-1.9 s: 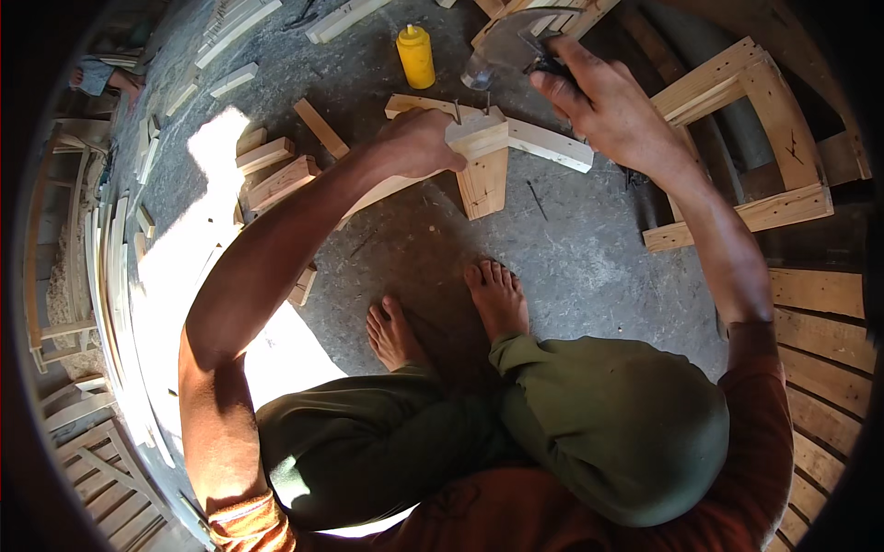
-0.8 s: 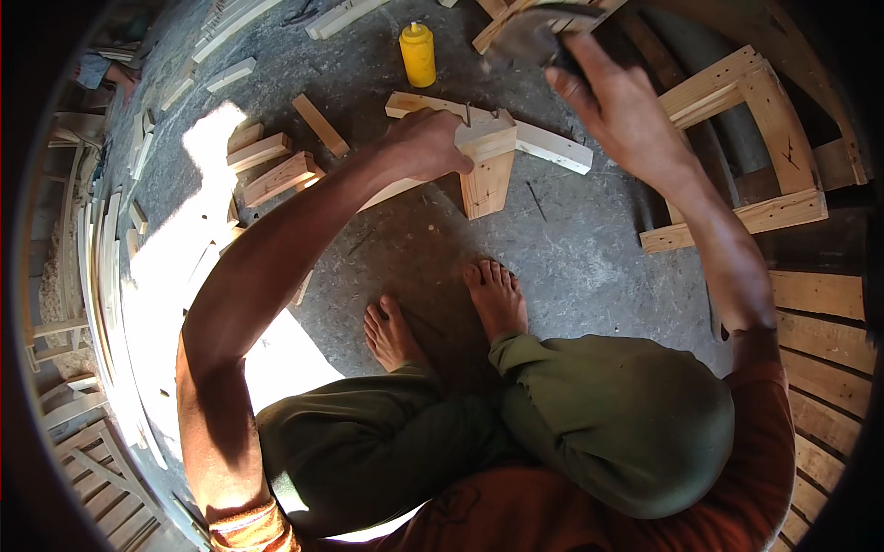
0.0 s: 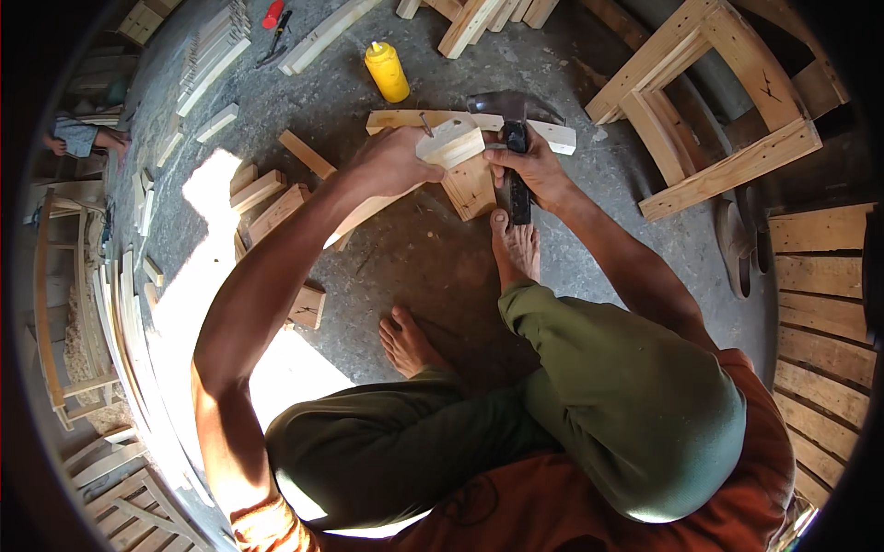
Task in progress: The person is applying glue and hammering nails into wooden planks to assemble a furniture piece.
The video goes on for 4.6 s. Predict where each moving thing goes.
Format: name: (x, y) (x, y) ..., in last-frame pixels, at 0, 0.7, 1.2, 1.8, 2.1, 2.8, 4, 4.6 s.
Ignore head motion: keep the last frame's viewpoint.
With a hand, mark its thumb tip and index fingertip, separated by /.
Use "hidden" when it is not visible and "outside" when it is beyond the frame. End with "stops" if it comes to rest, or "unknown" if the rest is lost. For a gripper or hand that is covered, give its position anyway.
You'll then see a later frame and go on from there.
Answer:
claw hammer: (515, 141) (506, 148) (508, 153) (512, 151) (511, 152) (505, 145) (586, 261) (582, 250)
long curved plank with nails: (396, 182) (364, 188) (371, 182) (393, 191) (385, 178) (385, 173) (374, 196) (382, 266)
left hand: (440, 176)/(433, 151) (387, 177)/(392, 160) (420, 180)/(409, 162) (444, 186)/(436, 167) (434, 175)/(429, 161) (433, 171)/(423, 156) (439, 178)/(428, 152) (455, 185)/(443, 180)
right hand: (486, 154)/(495, 132) (478, 166)/(483, 144) (480, 171)/(484, 150) (484, 167)/(486, 147) (484, 166)/(487, 149) (477, 153)/(479, 139) (569, 244)/(581, 235) (450, 146)/(458, 147)

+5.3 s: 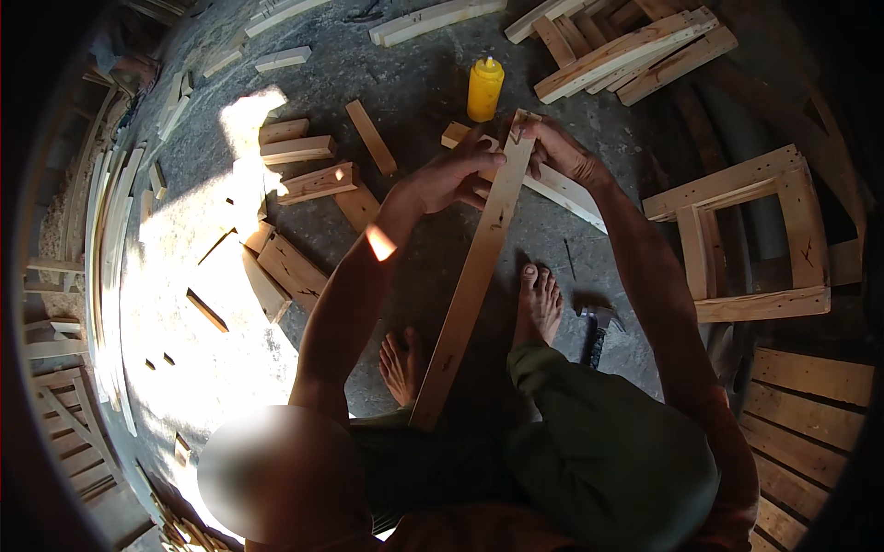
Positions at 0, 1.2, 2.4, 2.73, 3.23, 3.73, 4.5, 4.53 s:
long curved plank with nails: (479, 262) (515, 218) (559, 160) (576, 186) (567, 184) (563, 175) (556, 167) (556, 167)
short wide wooden block: (489, 166) (479, 151) (474, 173) (476, 173) (475, 178) (467, 199) stops
left hand: (506, 158)/(497, 130) (489, 162)/(507, 125) (502, 185)/(449, 161) (501, 190)/(445, 158) (499, 191)/(441, 154) (457, 166)/(452, 145) (453, 167)/(452, 154) (452, 167)/(451, 154)
right hand: (521, 125)/(509, 140) (514, 230)/(539, 169) (561, 167)/(559, 125) (581, 201)/(570, 150) (568, 200)/(556, 151) (574, 194)/(560, 149) (564, 186)/(547, 139) (564, 185)/(546, 138)

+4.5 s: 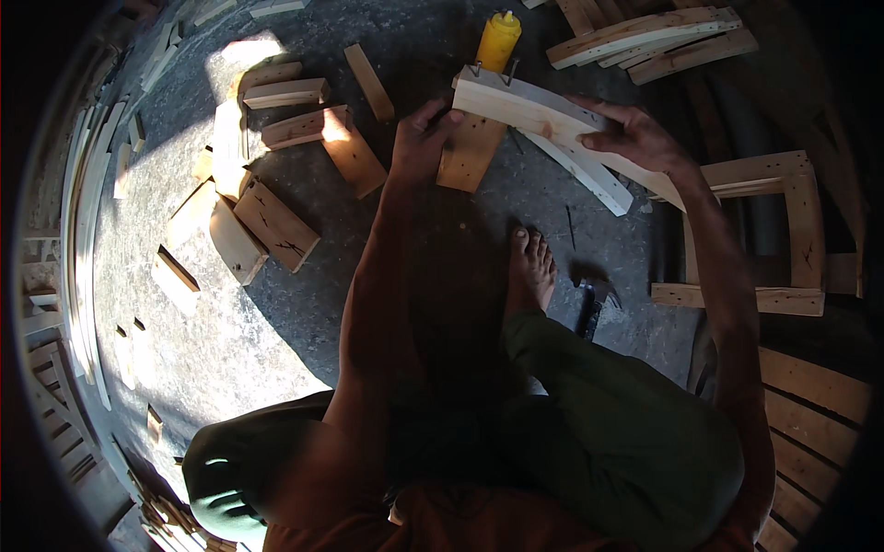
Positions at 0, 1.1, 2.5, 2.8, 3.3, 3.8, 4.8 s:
claw hammer: (591, 304) (591, 304) (601, 304) (635, 216) (528, 84) (600, 44) (516, 92)
long curved plank with nails: (573, 127) (569, 120) (594, 127) (593, 130) (590, 136) (576, 134) (604, 138)
left hand: (460, 114)/(459, 102) (461, 112)/(458, 97) (475, 108)/(467, 73) (471, 122)/(462, 83) (472, 132)/(464, 89) stops
right hand: (582, 145)/(566, 97) (579, 142)/(564, 97) (528, 254)/(534, 234) (633, 243)/(642, 214) (546, 119)/(561, 91) (562, 102)/(578, 81) (527, 133)/(551, 112)

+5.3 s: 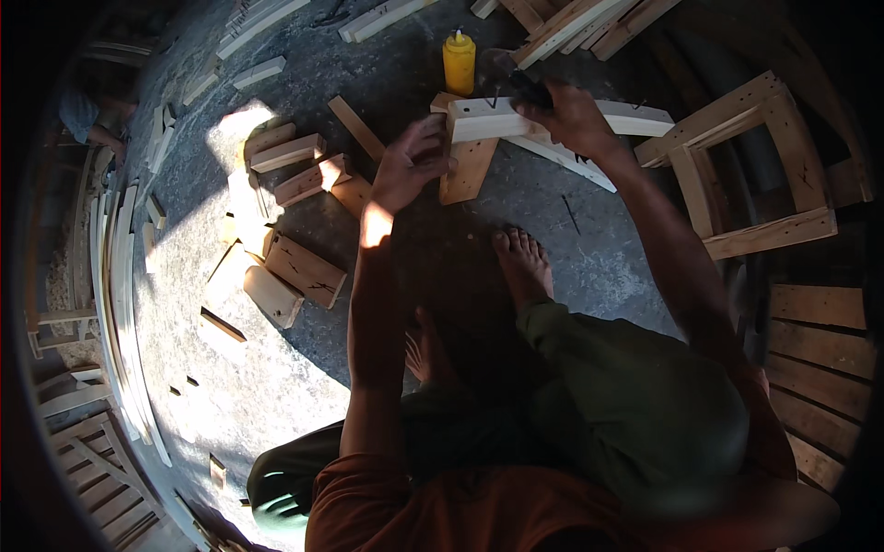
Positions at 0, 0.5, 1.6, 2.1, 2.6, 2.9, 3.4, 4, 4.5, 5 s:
claw hammer: (525, 86) (528, 84) (484, 75) (484, 78) (484, 78) (479, 77) (482, 78) (496, 76) (499, 43) (485, 98)
long curved plank with nails: (559, 117) (559, 118) (560, 99) (550, 94) (548, 103) (549, 104) (551, 103) (550, 103) (542, 112) (553, 108)
left hand: (455, 159)/(441, 116) (464, 152)/(453, 116) (407, 127)/(430, 119) (433, 130)/(431, 128) (472, 135)/(438, 116) (469, 133)/(438, 115) (467, 118)/(437, 104) (468, 119)/(439, 107) (472, 123)/(442, 111) (473, 124)/(442, 112)
right hand: (514, 110)/(539, 94) (516, 108)/(534, 91) (478, 104)/(500, 78) (478, 108)/(498, 84) (476, 103)/(501, 81) (473, 104)/(498, 80) (476, 103)/(497, 80) (502, 96)/(530, 89) (505, 76)/(531, 72) (509, 57)/(518, 45)

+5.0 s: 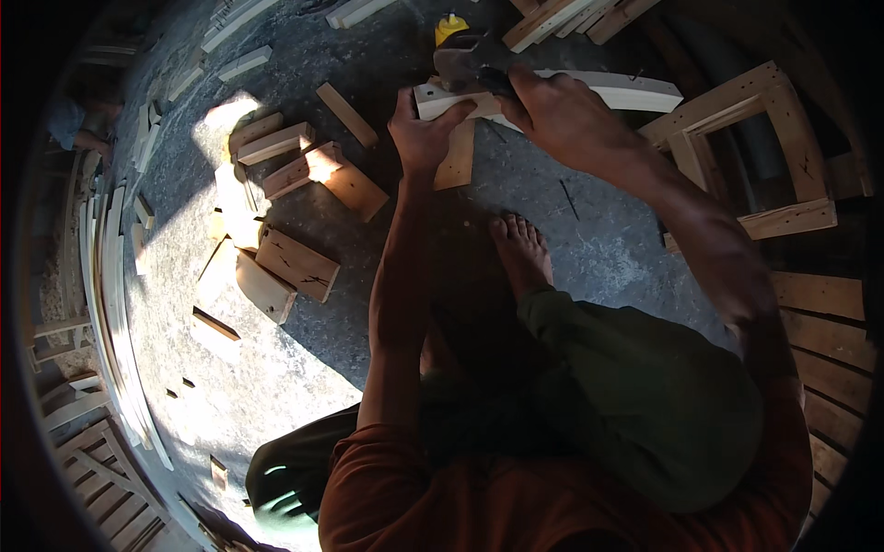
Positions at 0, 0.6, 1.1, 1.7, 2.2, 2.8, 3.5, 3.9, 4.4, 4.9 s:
claw hammer: (490, 77) (506, 72) (514, 70) (557, 226) stops
yellow glue bottle: (450, 36) (450, 36) (450, 36) (450, 36) (450, 36) (450, 36) (450, 36) (450, 36) (453, 38) (462, 52)
long curved plank with nails: (552, 91) (536, 90) (564, 88) (537, 74) (520, 71) (407, 94) (297, 93) (355, 140) (357, 148) (340, 168)
short wide wooden block: (454, 157) (455, 155) (464, 152) (446, 156) (455, 130) (320, 225) (341, 245) (320, 286) (326, 281) (312, 282)
short reddish wooden block: (347, 115) (347, 115) (347, 115) (347, 115) (347, 115) (347, 115) (407, 134) (477, 180) (485, 182) (497, 181)
left hand: (470, 107)/(437, 96) (470, 109)/(437, 98) (468, 104)/(439, 92) (417, 94)/(409, 90) (394, 138)/(386, 97) (383, 150)/(362, 97) (315, 103)/(308, 84) (370, 157)/(352, 135) (368, 163)/(345, 140) (495, 146)/(461, 135)
right hand: (514, 35)/(522, 24) (533, 26)/(549, 23) (515, 97)/(541, 91) (608, 193)/(625, 174) (632, 50)/(629, 51) (506, 67)/(499, 72) (418, 145)/(425, 131) (487, 194)/(503, 160) (436, 58)/(450, 41) (470, 67)/(468, 57)

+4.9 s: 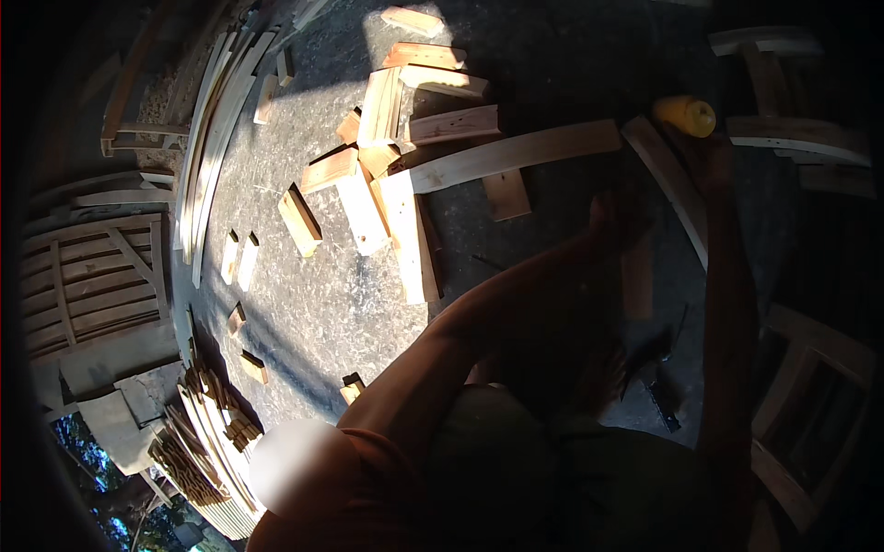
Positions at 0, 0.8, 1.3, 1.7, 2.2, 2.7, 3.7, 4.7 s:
yellow glue bottle: (685, 116) (766, 261) (734, 327) (715, 322) (711, 318) (718, 297) (698, 298) (705, 223)
short reddish wooden block: (637, 262) (622, 278) (608, 265) (607, 267) (609, 266) (609, 234) stops
left hand: (657, 227)/(634, 190) (619, 300)/(631, 251) (610, 295)/(628, 250) (611, 297)/(625, 258) (617, 296)/(627, 253) (615, 267)/(627, 221) (617, 268)/(624, 234) (609, 270)/(623, 214)
right hand: (681, 127)/(684, 112) (798, 253)/(774, 195) (740, 285)/(742, 216) (713, 278)/(717, 209) (715, 271)/(713, 206) (717, 243)/(725, 189) (692, 228)/(735, 180) (725, 180)/(715, 169)

